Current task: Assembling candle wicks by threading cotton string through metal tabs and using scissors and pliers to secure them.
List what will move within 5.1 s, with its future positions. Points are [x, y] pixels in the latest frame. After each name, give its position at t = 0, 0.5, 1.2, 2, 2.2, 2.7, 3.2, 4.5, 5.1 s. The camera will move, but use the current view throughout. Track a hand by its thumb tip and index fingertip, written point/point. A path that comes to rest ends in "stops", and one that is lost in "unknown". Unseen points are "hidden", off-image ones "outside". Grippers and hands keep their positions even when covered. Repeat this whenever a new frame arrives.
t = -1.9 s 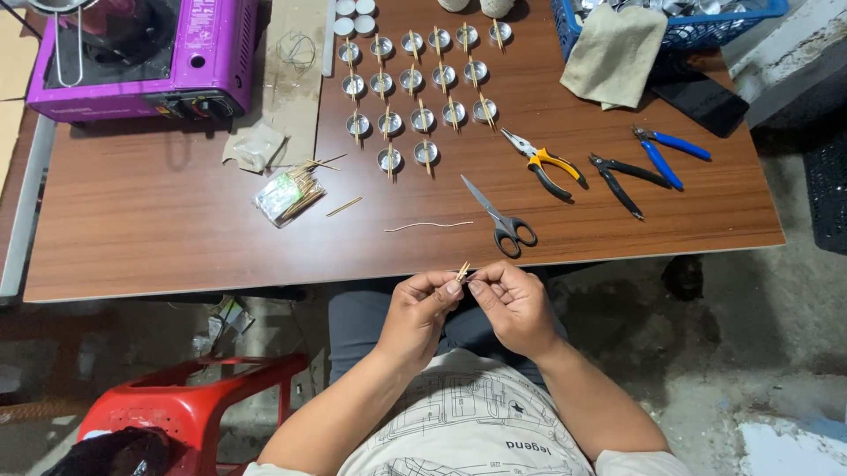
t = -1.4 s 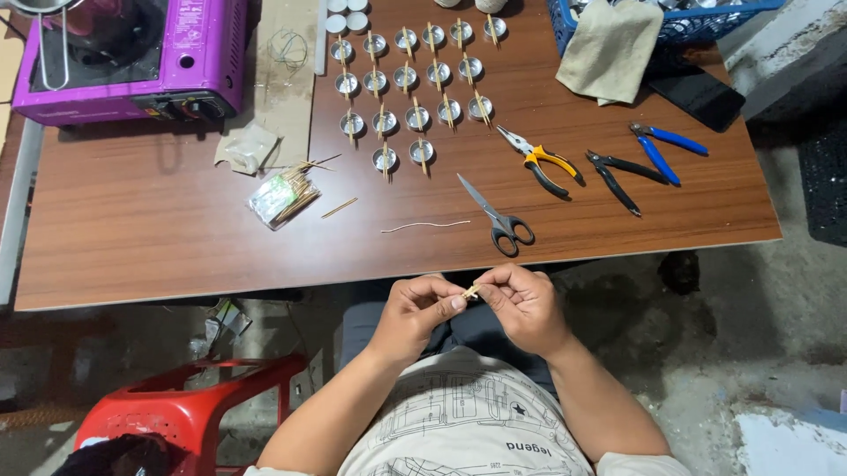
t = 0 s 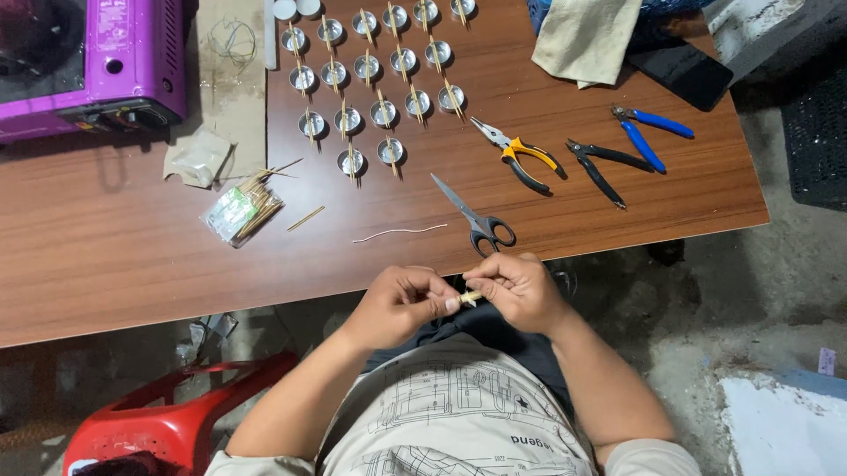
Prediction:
tied toothpick wick holder: [468, 297] [440, 269] [437, 268] [438, 268] [438, 265] [443, 269] [451, 277] [413, 231] [409, 230]
black-handled scissors: [476, 221] [476, 221] [476, 221] [476, 221] [476, 221] [476, 221] [476, 221] [497, 230] [456, 310]
left hand: [456, 303]/[457, 306] [429, 275]/[428, 277] [433, 272]/[438, 275] [435, 271]/[439, 274] [434, 269]/[439, 272] [444, 273]/[449, 272] [454, 283]/[457, 280] [412, 238]/[412, 233] [409, 238]/[411, 237]
right hand: [470, 280]/[468, 283] [450, 287]/[445, 289] [444, 281]/[443, 290] [439, 272]/[440, 261] [436, 271]/[439, 266] [446, 272]/[446, 274] [455, 277]/[456, 282] [514, 255]/[505, 221] [443, 349]/[433, 315]

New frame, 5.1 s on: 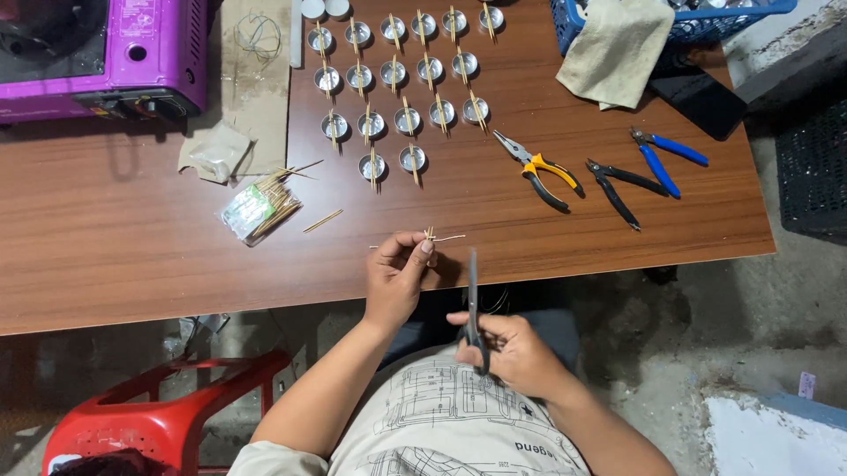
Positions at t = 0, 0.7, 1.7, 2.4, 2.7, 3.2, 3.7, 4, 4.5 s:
tied toothpick wick holder: [429, 237] [433, 235] [458, 164] [481, 183] [477, 180] [471, 180] [433, 205] [434, 211] [437, 220]
black-handled scissors: [472, 320] [465, 300] [495, 244] [504, 235] [500, 234] [505, 235] [533, 248] [535, 241] [521, 230]
left hand: [429, 245]/[430, 244] [435, 243]/[435, 239] [463, 173]/[463, 176] [478, 190]/[480, 187] [478, 188]/[478, 186] [470, 188]/[473, 187] [432, 210]/[435, 205] [433, 218]/[434, 213] [434, 223]/[435, 219]
right hand: [459, 358]/[447, 323] [463, 324]/[450, 325] [482, 272]/[476, 266] [487, 255]/[483, 257] [482, 252]/[480, 257] [481, 259]/[482, 254] [546, 276]/[552, 259] [547, 270]/[546, 250] [535, 261]/[530, 253]

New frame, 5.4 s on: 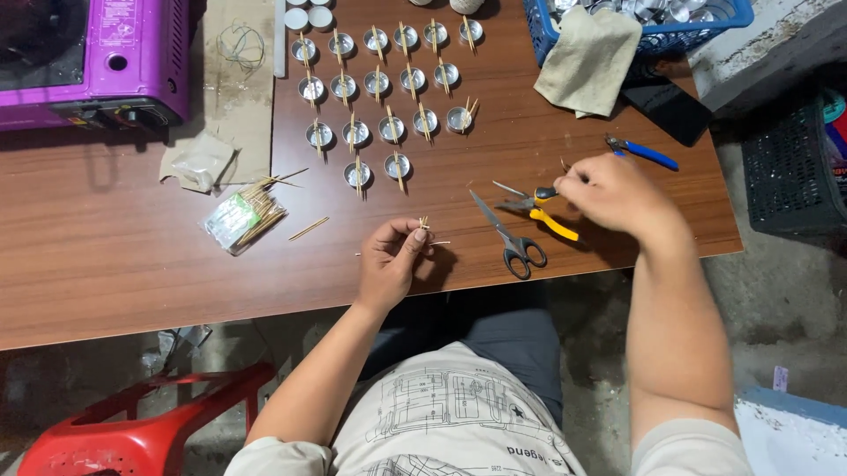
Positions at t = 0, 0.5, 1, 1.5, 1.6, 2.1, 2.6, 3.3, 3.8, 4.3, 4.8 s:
tied toothpick wick holder: [423, 225] [419, 224] [417, 223] [416, 248] [418, 254] [417, 260] [421, 257] [438, 272] [441, 274] [435, 261] [435, 258]
yellow and black needle-nose pliers: [537, 205] [554, 222] [516, 294] [491, 290] [487, 295] [462, 304] [460, 301] [472, 309] [476, 308] [475, 304] [474, 298]
left hand: [421, 230]/[423, 225] [418, 233]/[421, 231] [414, 229]/[415, 222] [415, 253]/[413, 247] [415, 259]/[418, 256] [414, 268]/[413, 263] [417, 266]/[415, 258] [428, 278]/[429, 273] [419, 269]/[432, 267] [426, 272]/[436, 257] [440, 273]/[452, 280]
right hand: [563, 189]/[568, 203] [593, 204]/[594, 223] [569, 317]/[546, 324] [508, 326]/[509, 331] [505, 333]/[497, 334] [482, 341]/[482, 342] [476, 336]/[470, 339] [481, 322]/[454, 297] [481, 323]/[463, 295] [478, 319]/[469, 288] [478, 311]/[468, 282]

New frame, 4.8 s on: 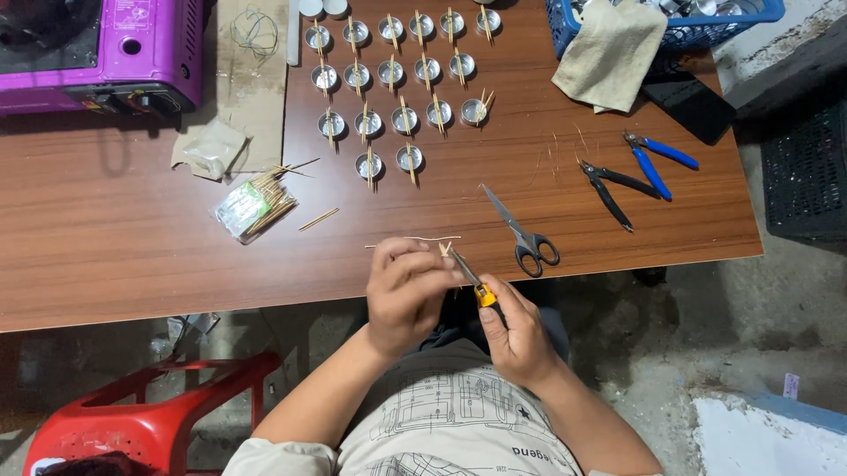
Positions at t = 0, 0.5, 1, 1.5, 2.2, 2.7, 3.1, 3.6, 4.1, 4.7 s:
tied toothpick wick holder: [446, 254] [456, 256] [445, 259] [441, 262] [458, 252] [454, 273] [445, 267] [449, 254] [453, 255] [437, 256]
left hand: [451, 269]/[463, 276] [467, 274]/[453, 251] [439, 254]/[444, 251] [439, 260]/[440, 250] [465, 279]/[463, 269] [444, 275]/[443, 261] [432, 259]/[439, 246] [457, 278]/[470, 286] [464, 269]/[460, 259] [442, 258]/[432, 219]
right hand: [488, 309]/[478, 278] [494, 306]/[486, 276] [494, 316]/[468, 293] [485, 319]/[472, 291] [497, 305]/[487, 275] [489, 317]/[462, 298] [490, 315]/[463, 293] [491, 300]/[468, 272] [494, 303]/[472, 279] [480, 312]/[465, 287]

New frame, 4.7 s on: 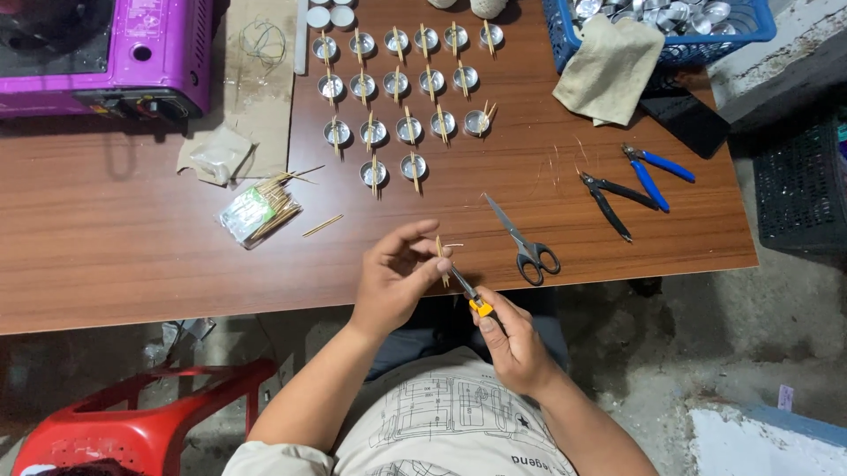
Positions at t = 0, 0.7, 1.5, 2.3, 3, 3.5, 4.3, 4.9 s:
tied toothpick wick holder: [442, 262] [456, 256] [458, 261] [447, 258] [429, 236] [438, 246] [438, 247] [447, 257]
yellow and black needle-nose pliers: [480, 305] [489, 294] [487, 295] [484, 292] [483, 242] [475, 235] stops
left hand: [447, 264]/[437, 225] [465, 286]/[464, 277] [465, 290]/[473, 298] [470, 271]/[464, 263] [438, 251]/[433, 241] [445, 264]/[440, 254] [443, 264]/[438, 254] [455, 274]/[449, 234]
right hand: [483, 318]/[468, 294] [495, 309]/[480, 283] [497, 307]/[477, 283] [482, 309]/[475, 270] [476, 256]/[483, 229] [452, 248]/[448, 241] [447, 261]/[435, 251] [452, 250]/[452, 244]

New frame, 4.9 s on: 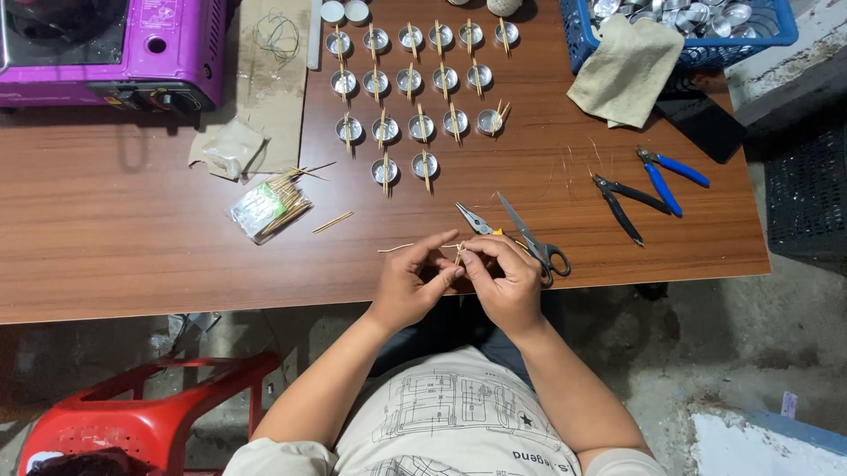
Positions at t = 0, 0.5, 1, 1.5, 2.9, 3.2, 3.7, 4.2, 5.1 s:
left hand: [465, 272]/[460, 232] [463, 270]/[460, 234] [463, 271]/[458, 238] [456, 275]/[455, 238] [451, 264]/[448, 255] [462, 273]/[464, 264] [452, 261]/[455, 261] stops
right hand: [464, 248]/[463, 243] [460, 251]/[460, 252] [463, 252]/[460, 256] [454, 258]/[459, 262] [463, 257]/[466, 258] [464, 259]/[469, 263] [509, 160]/[509, 139] [495, 96]/[509, 93] [520, 84]/[525, 79]

